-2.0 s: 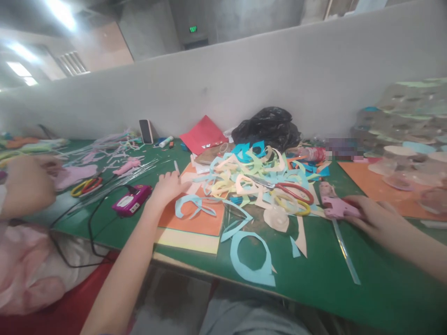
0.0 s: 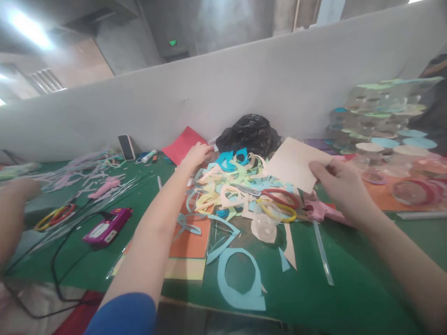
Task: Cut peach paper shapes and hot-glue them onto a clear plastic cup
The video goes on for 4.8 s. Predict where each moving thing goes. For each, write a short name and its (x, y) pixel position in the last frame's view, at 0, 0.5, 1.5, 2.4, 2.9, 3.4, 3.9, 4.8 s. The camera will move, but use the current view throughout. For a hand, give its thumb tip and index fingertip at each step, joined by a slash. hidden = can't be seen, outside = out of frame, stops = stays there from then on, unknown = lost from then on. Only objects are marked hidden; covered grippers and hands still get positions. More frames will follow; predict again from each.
peach paper sheet: (297, 165) (294, 169) (292, 172) (300, 167) (303, 165) (303, 165) (303, 166) (271, 211)
small clear round plastic container: hidden hidden (192, 165) (230, 160) (262, 194) (264, 200) (256, 184) hidden
left hand: (210, 154)/(213, 153) (210, 156)/(212, 155) (193, 158)/(190, 161) (225, 157)/(218, 164) (257, 190)/(246, 195) (259, 206)/(253, 209) (245, 196)/(241, 203) (247, 191)/(238, 213)
right hand: (310, 165)/(310, 172) (305, 168)/(304, 172) (306, 172)/(308, 177) (315, 168)/(314, 176) (318, 167)/(314, 172) (320, 167)/(317, 174) (319, 166)/(316, 171) (274, 194)/(277, 194)

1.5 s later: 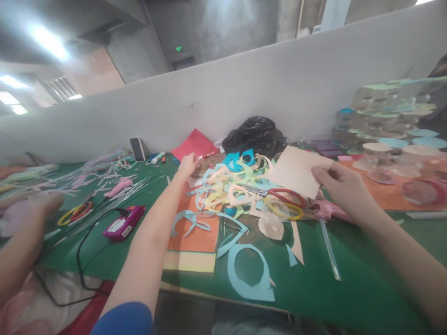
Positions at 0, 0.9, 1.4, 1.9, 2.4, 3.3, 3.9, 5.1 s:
peach paper sheet: (298, 171) (307, 166) (310, 164) (309, 164) (309, 165) (279, 208) (276, 208) (267, 210)
small clear round plastic container: (200, 166) (238, 160) (270, 191) (272, 197) (264, 182) hidden hidden hidden
left hand: (200, 159)/(197, 162) (233, 157)/(226, 164) (265, 187)/(255, 193) (268, 203)/(261, 206) (253, 193)/(250, 200) (255, 189)/(246, 210) (256, 197)/(247, 212) unknown
right hand: (313, 170)/(314, 176) (321, 167)/(320, 175) (325, 166)/(321, 171) (326, 166)/(324, 173) (325, 165)/(322, 170) (282, 192)/(284, 193) (279, 196)/(284, 194) (267, 231)/(262, 205)

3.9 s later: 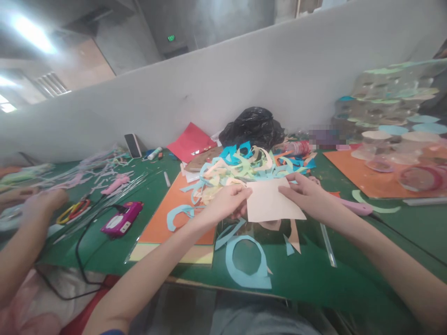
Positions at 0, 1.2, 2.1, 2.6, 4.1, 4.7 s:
peach paper sheet: (272, 200) (263, 202) (268, 192) (238, 166) (226, 159) (231, 164)
yellow and red scissors: (282, 193) (282, 193) (273, 196) (271, 196) hidden (288, 189)
clear plastic cup with peach base: (271, 224) (271, 224) (267, 217) (242, 187) hidden hidden
right hand: (276, 187)/(280, 185) (264, 223)/(258, 198) (281, 181)/(280, 182) (273, 193)/(281, 194) unknown

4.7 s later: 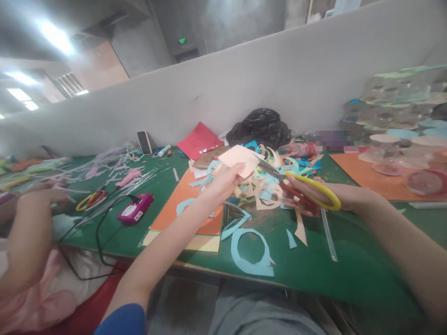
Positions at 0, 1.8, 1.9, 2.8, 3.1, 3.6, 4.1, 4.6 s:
left hand: (248, 164)/(247, 159) (251, 169)/(254, 166) (251, 169)/(252, 162) (249, 170)/(252, 172) (247, 168)/(250, 166) (249, 172)/(250, 170) (246, 168)/(245, 170) (250, 168)/(250, 168)
right hand: (284, 180)/(295, 198) (274, 180)/(284, 199) (277, 181)/(285, 199) (280, 180)/(288, 198) (279, 180)/(290, 197) (283, 183)/(293, 201) (281, 180)/(291, 197) (279, 179)/(289, 197)

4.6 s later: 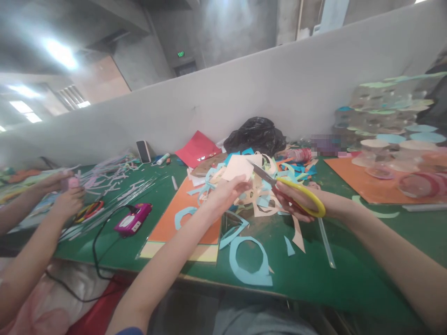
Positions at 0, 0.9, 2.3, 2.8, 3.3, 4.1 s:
peach paper sheet: (240, 168) (237, 170) (241, 179) (241, 176) (242, 178) (244, 180)
left hand: (246, 176)/(246, 176) (245, 179)/(246, 177) (245, 185)/(245, 183) (249, 184)/(247, 181) (245, 183)/(244, 183) (247, 184)/(245, 187)

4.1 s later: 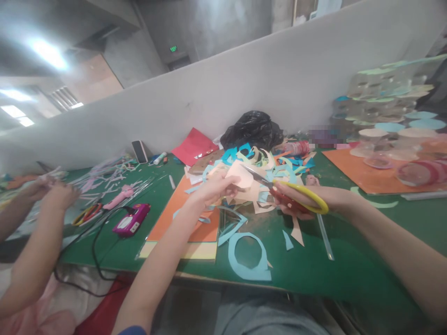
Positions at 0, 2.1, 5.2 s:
peach paper sheet: (240, 176) (239, 175) (246, 191)
left hand: (244, 180)/(242, 183) (239, 177)/(235, 178) (245, 190)/(245, 183)

